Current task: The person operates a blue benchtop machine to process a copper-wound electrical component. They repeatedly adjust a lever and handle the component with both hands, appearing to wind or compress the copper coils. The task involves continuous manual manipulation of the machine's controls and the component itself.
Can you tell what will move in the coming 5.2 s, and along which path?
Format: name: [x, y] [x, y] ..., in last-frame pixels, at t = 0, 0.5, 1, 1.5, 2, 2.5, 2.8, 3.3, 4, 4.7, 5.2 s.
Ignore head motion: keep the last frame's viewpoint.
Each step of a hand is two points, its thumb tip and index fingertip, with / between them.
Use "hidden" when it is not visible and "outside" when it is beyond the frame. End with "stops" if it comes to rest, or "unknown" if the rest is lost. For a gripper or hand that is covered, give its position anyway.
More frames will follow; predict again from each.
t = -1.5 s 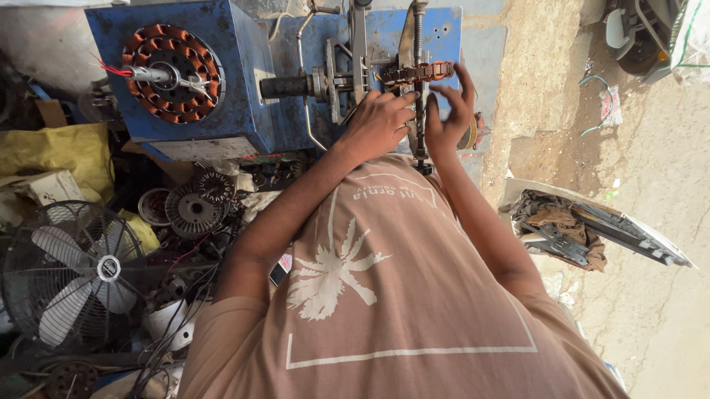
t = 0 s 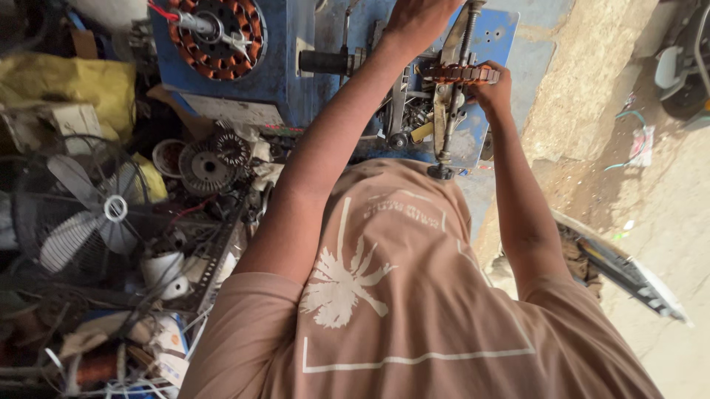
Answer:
copper-wound stator on a steel shaft: [460, 74] [434, 74] [431, 70] [436, 64] [434, 63] [438, 67] [436, 66] [437, 65] [437, 63] [435, 67] [433, 70]
right hand: [470, 79]/[475, 72] [454, 62]/[439, 62] [442, 56]/[432, 61] [476, 2]/[455, 33] [464, 6]/[446, 34] [440, 27]/[435, 31] [438, 29]/[434, 34] [438, 29]/[436, 35] [439, 28]/[442, 25] [438, 30]/[437, 25] [438, 30]/[435, 26]

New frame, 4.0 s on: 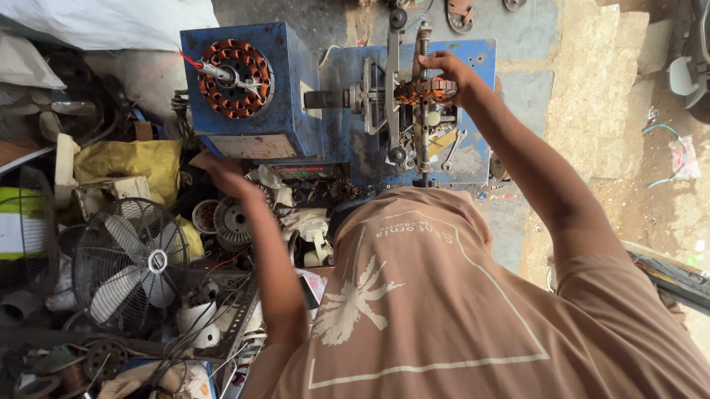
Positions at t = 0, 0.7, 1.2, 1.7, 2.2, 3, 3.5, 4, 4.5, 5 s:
left hand: [213, 163]/[214, 157] [201, 112]/[206, 105] [199, 115]/[202, 109] [198, 114]/[202, 107] [198, 115]/[202, 108] [196, 114]/[200, 108] [197, 117]/[201, 111] [197, 117]/[199, 109] [199, 118]/[201, 111] [197, 115]/[206, 113]

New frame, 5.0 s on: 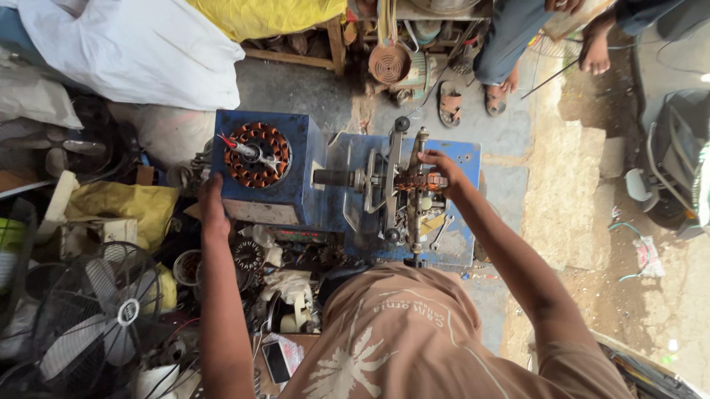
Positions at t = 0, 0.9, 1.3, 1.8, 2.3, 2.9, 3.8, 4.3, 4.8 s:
left hand: [215, 177]/[223, 174] [222, 174]/[222, 167] [234, 177]/[229, 169] [224, 169]/[228, 167] stops

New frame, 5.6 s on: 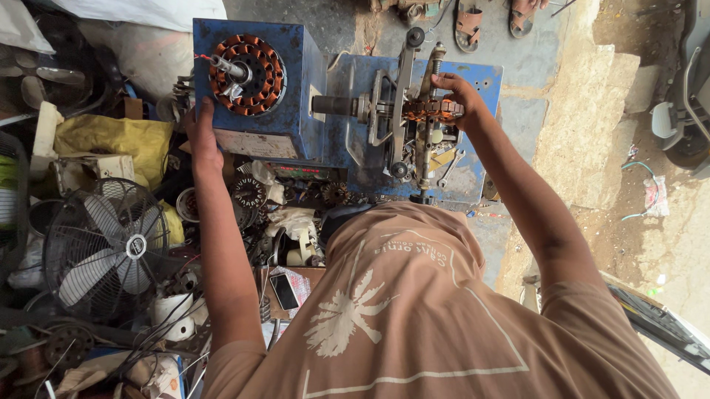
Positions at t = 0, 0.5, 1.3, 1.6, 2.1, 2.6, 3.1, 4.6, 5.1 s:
right hand: [435, 77]/[435, 78] [434, 77]/[432, 78] [434, 80]/[432, 81] [438, 77]/[438, 78] [435, 75]/[434, 80] [434, 78]/[430, 82] [447, 81]/[444, 79] [442, 80]/[438, 82] [462, 90]/[465, 86]

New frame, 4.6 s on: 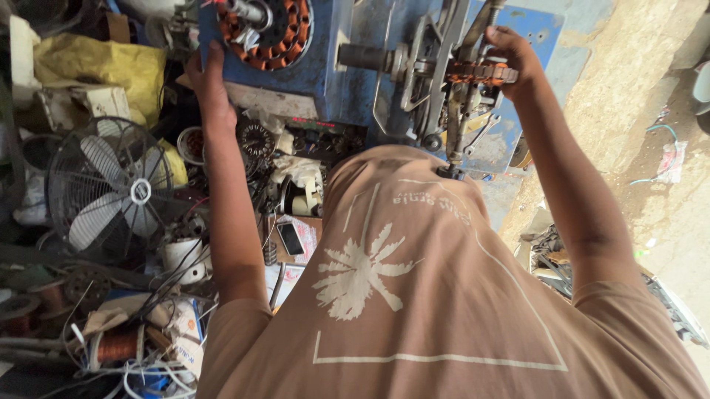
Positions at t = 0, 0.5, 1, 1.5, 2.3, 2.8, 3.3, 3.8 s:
copper-wound stator on a steel shaft: [479, 72] [472, 72] [490, 76] [490, 75] [513, 68] [514, 68] [511, 67] [504, 73]
left hand: [212, 51]/[202, 42] [210, 52]/[212, 44] [346, 76]/[335, 65] [462, 58]/[462, 67] [501, 58]/[491, 55] [499, 56]/[504, 54] [500, 58]/[505, 54] [499, 21]/[493, 20]
right hand: [491, 31]/[482, 31] [509, 42]/[512, 36] [482, 81]/[515, 52] [523, 72]/[523, 57] [493, 98]/[509, 78] [506, 82]/[511, 77] [505, 82]/[509, 79] [545, 78]/[535, 72]

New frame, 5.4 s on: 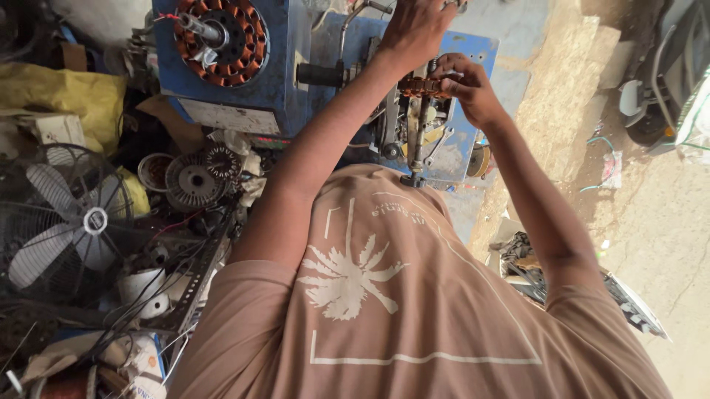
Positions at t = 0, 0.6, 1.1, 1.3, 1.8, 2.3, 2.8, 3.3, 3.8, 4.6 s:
right hand: [440, 84]/[439, 77] [500, 30]/[478, 35] [460, 64]/[469, 54] [400, 100]/[440, 69] [410, 92]/[438, 69] [453, 41]/[437, 52] [432, 52]/[435, 42] stops

